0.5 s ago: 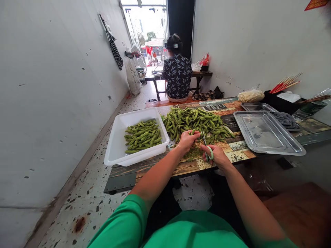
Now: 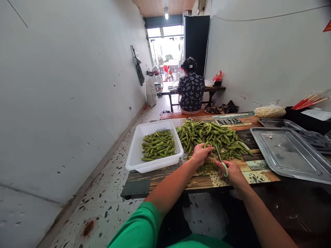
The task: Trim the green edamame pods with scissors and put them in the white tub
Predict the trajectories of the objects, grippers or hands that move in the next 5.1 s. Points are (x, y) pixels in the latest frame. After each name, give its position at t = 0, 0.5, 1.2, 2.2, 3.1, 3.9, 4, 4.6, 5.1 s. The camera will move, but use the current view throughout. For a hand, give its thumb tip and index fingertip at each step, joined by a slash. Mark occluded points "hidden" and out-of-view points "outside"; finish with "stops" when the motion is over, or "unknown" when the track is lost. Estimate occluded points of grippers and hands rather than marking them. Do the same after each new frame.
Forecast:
left hand: (215, 148)/(211, 148) (218, 148)/(212, 150) (215, 150)/(212, 150) (177, 134)/(172, 128) (209, 147)/(210, 149) (212, 148)/(206, 154) (212, 149)/(206, 155) (213, 148)/(211, 149) (213, 145)/(208, 147)

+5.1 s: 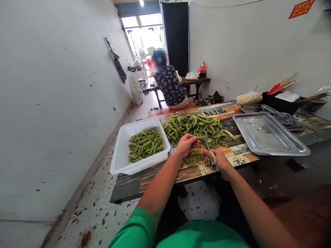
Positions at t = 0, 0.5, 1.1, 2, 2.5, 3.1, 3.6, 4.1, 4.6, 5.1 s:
handful of green edamame pods: (196, 142) (198, 141) (195, 140) (188, 129) (192, 138) (195, 140) (194, 138) (196, 137) (200, 139) (198, 144)
left hand: (198, 136)/(193, 138) (200, 138)/(195, 139) (195, 141)/(197, 137) (191, 129)/(191, 129) (200, 137)/(197, 143) (204, 139)/(200, 146) (200, 136)/(195, 141) (200, 135)/(199, 140) (202, 140)/(199, 141) (199, 140)/(198, 141)

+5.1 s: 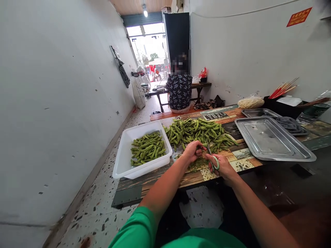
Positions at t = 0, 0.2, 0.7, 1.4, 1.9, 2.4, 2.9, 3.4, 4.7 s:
handful of green edamame pods: (200, 148) (196, 146) (191, 139) (196, 139) (199, 143) (201, 145) (193, 140) (195, 141) (199, 145)
left hand: (201, 145)/(200, 145) (196, 142)/(194, 141) (195, 142)/(195, 139) (198, 141)/(198, 139) (203, 144)/(203, 143) (203, 147)/(204, 145) (201, 139)/(197, 140) (201, 139)/(197, 140) (206, 145)/(201, 150)

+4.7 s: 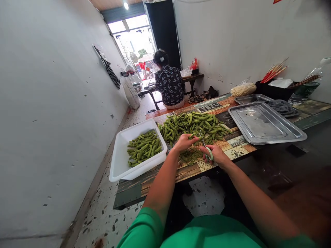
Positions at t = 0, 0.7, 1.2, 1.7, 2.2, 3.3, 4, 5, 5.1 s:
handful of green edamame pods: (193, 138) (191, 135) (193, 136) (180, 132) (184, 142) (186, 136) (187, 134) (191, 134) (191, 134)
left hand: (200, 138)/(196, 143) (196, 133)/(195, 135) (198, 136)/(196, 138) (181, 132)/(182, 130) (188, 147)/(183, 146) (187, 137)/(185, 137) (192, 135)/(191, 135) (200, 139)/(195, 138) (200, 140)/(195, 138)

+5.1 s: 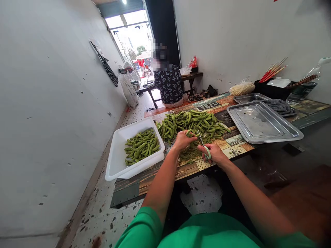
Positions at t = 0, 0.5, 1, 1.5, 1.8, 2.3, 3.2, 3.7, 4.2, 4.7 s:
handful of green edamame pods: (190, 133) (187, 134) (190, 135) (192, 136) (177, 127) hidden hidden hidden hidden hidden
left hand: (199, 139)/(194, 137) (194, 130)/(190, 135) (195, 130)/(191, 133) (195, 132)/(193, 135) (180, 125)/(178, 128) (177, 131)/(176, 129) (196, 137)/(195, 137) (196, 135)/(193, 138) (195, 132)/(187, 136) (197, 133)/(189, 137)

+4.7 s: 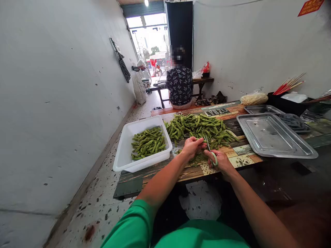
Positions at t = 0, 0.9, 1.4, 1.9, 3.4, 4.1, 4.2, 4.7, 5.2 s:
handful of green edamame pods: (201, 141) (183, 146) (196, 140) hidden (198, 144) (199, 145) (196, 143) (188, 150) (192, 141)
left hand: (205, 137)/(197, 140) (184, 153)/(187, 152) (199, 140)/(199, 142) unknown

